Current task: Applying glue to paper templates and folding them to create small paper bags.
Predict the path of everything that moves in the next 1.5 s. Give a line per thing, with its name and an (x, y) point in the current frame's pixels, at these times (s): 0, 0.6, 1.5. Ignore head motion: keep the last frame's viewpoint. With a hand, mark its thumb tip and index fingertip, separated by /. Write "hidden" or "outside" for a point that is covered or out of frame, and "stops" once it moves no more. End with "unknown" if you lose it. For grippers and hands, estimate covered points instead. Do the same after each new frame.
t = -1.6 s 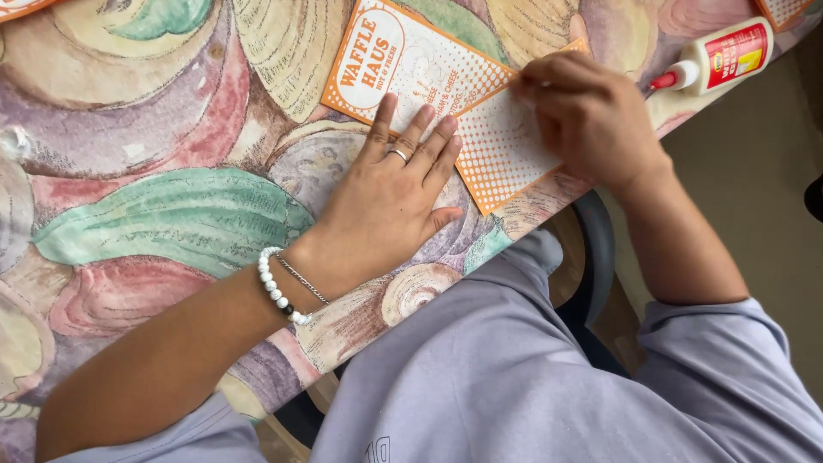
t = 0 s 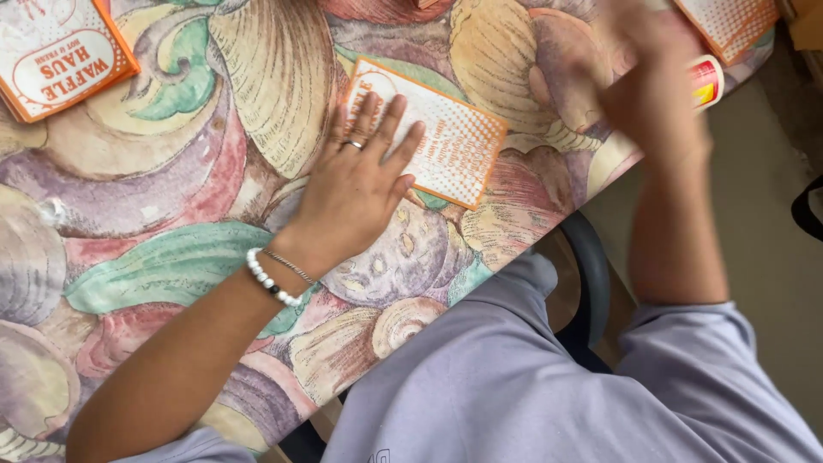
Waffle Haus paper template: (422, 132) (442, 150) (445, 154)
white glue bottle with red tip: (701, 85) (701, 85) (678, 85)
left hand: (419, 179)/(427, 122) (398, 168)/(400, 167) (415, 202)/(447, 156)
right hand: (539, 85)/(574, 28) (469, 265)/(486, 157) (688, 106)/(675, 56)

